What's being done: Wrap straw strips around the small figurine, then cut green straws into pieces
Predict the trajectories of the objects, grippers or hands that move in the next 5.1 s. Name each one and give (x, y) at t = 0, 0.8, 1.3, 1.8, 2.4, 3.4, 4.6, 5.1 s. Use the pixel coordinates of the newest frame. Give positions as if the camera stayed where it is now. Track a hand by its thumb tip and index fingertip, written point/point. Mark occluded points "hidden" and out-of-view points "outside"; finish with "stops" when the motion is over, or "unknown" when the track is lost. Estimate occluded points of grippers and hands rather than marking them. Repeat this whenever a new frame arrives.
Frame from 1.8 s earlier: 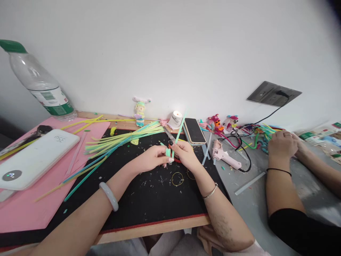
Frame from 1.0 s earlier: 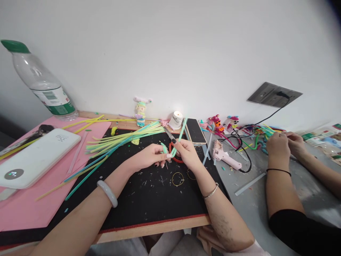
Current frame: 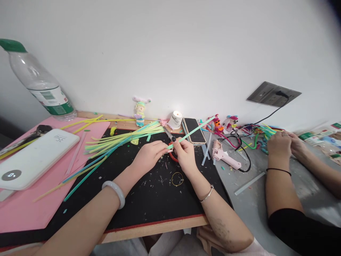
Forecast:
long mint-green straw strip: (192, 132) (167, 127) (151, 113) (148, 111) (151, 113) (169, 123) (171, 131) (171, 131)
left hand: (169, 149)/(167, 155) (157, 136)/(158, 141) (144, 129)/(146, 132) (142, 127)/(144, 131) (145, 128)/(147, 132) (158, 135)/(158, 140) (151, 138)/(147, 144) (160, 140)/(163, 136)
right hand: (174, 139)/(174, 148) (179, 150)/(176, 142) (181, 152)/(184, 151) (171, 151)/(180, 152) (171, 150)/(181, 152) (171, 151)/(179, 154) (174, 148)/(183, 152) (178, 143)/(186, 148)

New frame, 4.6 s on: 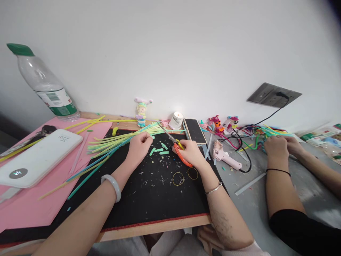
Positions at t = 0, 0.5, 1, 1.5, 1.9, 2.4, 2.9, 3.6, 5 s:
long mint-green straw strip: (173, 132) (173, 132) (171, 131) (150, 114) (144, 124) (165, 125) (164, 125) (164, 124) (153, 132)
short mint-green straw piece: hidden hidden hidden hidden hidden hidden (151, 151) (158, 134) (172, 143)
left hand: (152, 139)/(148, 145) (161, 140)/(164, 137) (169, 140)/(169, 135) (150, 126)/(151, 124) (156, 133)/(148, 129) (157, 133)/(155, 132) (151, 140)/(151, 140) (159, 137)/(161, 132) (168, 141)/(167, 141)
right hand: (175, 148)/(184, 152) (178, 144)/(186, 149) (178, 143)/(186, 148) (179, 145)/(185, 149) (176, 144)/(178, 143) (176, 142)/(174, 146) (177, 142)/(176, 145) (178, 141)/(175, 144) (174, 142)/(172, 138)

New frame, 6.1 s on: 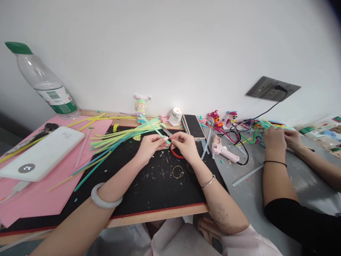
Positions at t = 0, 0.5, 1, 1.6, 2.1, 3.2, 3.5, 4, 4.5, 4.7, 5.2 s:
long mint-green straw strip: (155, 129) (151, 128) (152, 129) (151, 132) (152, 130) (152, 127) (152, 127) (162, 130) (166, 134) (165, 135) (170, 135)
short mint-green straw piece: (168, 142) (167, 139) (168, 138) (168, 137) (168, 136) (166, 132) (166, 132) hidden hidden hidden hidden
left hand: (169, 138)/(168, 141) (165, 134)/(164, 139) (167, 136)/(167, 140) (167, 135)/(166, 136) (166, 134)/(166, 138) (165, 135)/(163, 142) (166, 135)/(163, 141) (171, 143)/(167, 149) (174, 152)/(168, 156) stops
right hand: (171, 140)/(171, 139) (169, 138)/(170, 142) (171, 136)/(172, 145) (173, 135)/(174, 144) (173, 136)/(175, 144) (182, 132)/(182, 140) (178, 135)/(173, 134) (172, 137)/(176, 144) (169, 141)/(175, 149) (168, 142)/(173, 150) (169, 143)/(176, 150)

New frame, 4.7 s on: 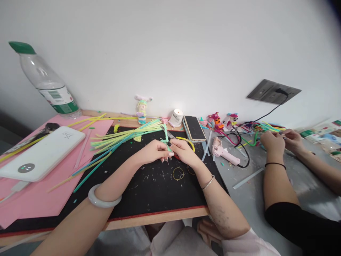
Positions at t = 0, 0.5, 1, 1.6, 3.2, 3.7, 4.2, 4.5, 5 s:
long mint-green straw strip: (166, 136) (171, 137) (173, 137) (183, 132) hidden (150, 122) (162, 122) (161, 123) (164, 124)
left hand: (175, 155)/(169, 159) (175, 156)/(169, 159) (176, 153)/(169, 158) (169, 144)/(169, 149) unknown
right hand: (169, 144)/(173, 152) (169, 145)/(177, 152) (170, 142)/(176, 150) (176, 137)/(179, 146) (178, 145)/(183, 144) (172, 148)/(181, 148) (172, 149)/(180, 151) stops

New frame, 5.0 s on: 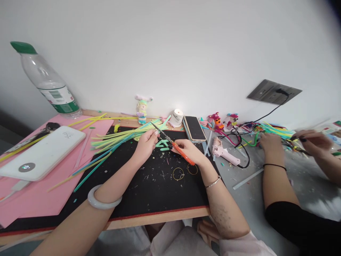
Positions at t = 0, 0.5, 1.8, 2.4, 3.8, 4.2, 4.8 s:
scissors with red and yellow handles: (173, 143) (172, 145) (179, 137) (176, 139) stops
long mint-green straw strip: (164, 124) (165, 125) hidden (159, 130) (166, 135) (172, 143) (171, 144)
left hand: (158, 131)/(158, 138) (160, 132)/(159, 139) (166, 137)/(167, 134) (157, 131)/(160, 130) (170, 136)/(167, 142) (175, 143)/(168, 148) (176, 147)/(169, 152)
right hand: (171, 148)/(180, 151) (173, 150)/(181, 153) (177, 140)/(185, 146) (176, 140)/(180, 139) (176, 136)/(176, 141) (178, 136)/(178, 142) (173, 141)/(178, 148)

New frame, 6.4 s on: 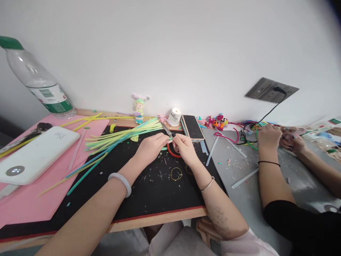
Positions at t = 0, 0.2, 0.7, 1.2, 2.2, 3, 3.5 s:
left hand: (168, 141)/(169, 143) (167, 140)/(168, 143) (168, 140)/(168, 143) (159, 132)/(160, 135) (160, 148)/(161, 150) stops
right hand: (174, 135)/(176, 146) (175, 134)/(176, 146) (174, 134)/(175, 144) (174, 137)/(175, 145) (166, 147)/(167, 149) (169, 147)/(166, 149) (167, 149)/(166, 151)

